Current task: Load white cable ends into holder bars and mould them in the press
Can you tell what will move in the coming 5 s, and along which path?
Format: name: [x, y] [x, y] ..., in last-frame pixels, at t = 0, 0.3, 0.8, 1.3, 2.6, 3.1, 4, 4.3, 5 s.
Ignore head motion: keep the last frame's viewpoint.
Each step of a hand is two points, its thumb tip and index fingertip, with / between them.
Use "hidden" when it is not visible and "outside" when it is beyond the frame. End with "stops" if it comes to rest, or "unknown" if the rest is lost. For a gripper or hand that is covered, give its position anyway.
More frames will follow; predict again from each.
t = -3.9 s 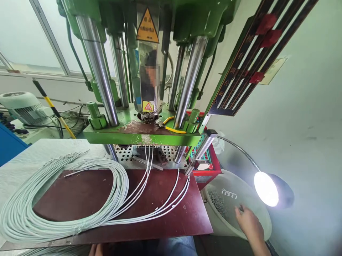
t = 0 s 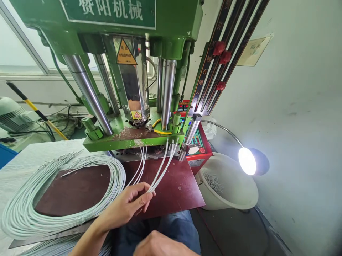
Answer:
bunch of three white cables: [153, 187] [161, 217] [173, 220] [163, 216] [160, 232] [161, 234] [165, 236] [167, 235] [168, 235]
metal holder bar: [150, 156] [150, 156] [150, 156] [156, 157] [161, 183] [162, 183] [165, 185] [165, 184] [162, 188]
left hand: [154, 194]/[150, 203] [161, 226]/[152, 242] [181, 215]/[180, 228] [169, 196]/[170, 198] [172, 198]/[171, 211] [173, 200]/[170, 212] [176, 201]/[172, 208] [176, 201]/[174, 212] [176, 201]/[172, 213]
right hand: outside/[123, 246] [168, 206]/[157, 191] [173, 183]/[163, 183] [152, 164]/[150, 161] [167, 187]/[160, 183] [166, 189]/[159, 183] [171, 191]/[163, 183] [172, 191]/[164, 183] [170, 194]/[162, 186]

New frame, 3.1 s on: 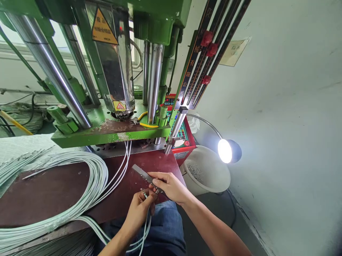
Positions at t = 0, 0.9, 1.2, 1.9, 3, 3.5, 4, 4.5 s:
bunch of three white cables: [146, 228] [150, 228] [152, 226] [153, 227] [154, 226] [153, 224] [154, 225] [154, 206]
metal holder bar: [148, 177] [151, 179] [152, 179] [149, 182] [154, 177] [153, 178] [151, 180] [151, 166]
left hand: [159, 192]/[156, 204] [162, 193]/[158, 200] [161, 193]/[160, 204] [161, 193]/[158, 205] [152, 186]/[153, 191] [153, 187]/[155, 195] [157, 186]/[153, 201] [155, 203]/[152, 205]
right hand: [152, 183]/[144, 177] [157, 184]/[149, 177] [158, 183]/[150, 177] [156, 186]/[147, 180] [160, 182]/[152, 176] [159, 182]/[150, 177] [158, 185]/[149, 178] [157, 172]/[152, 168]

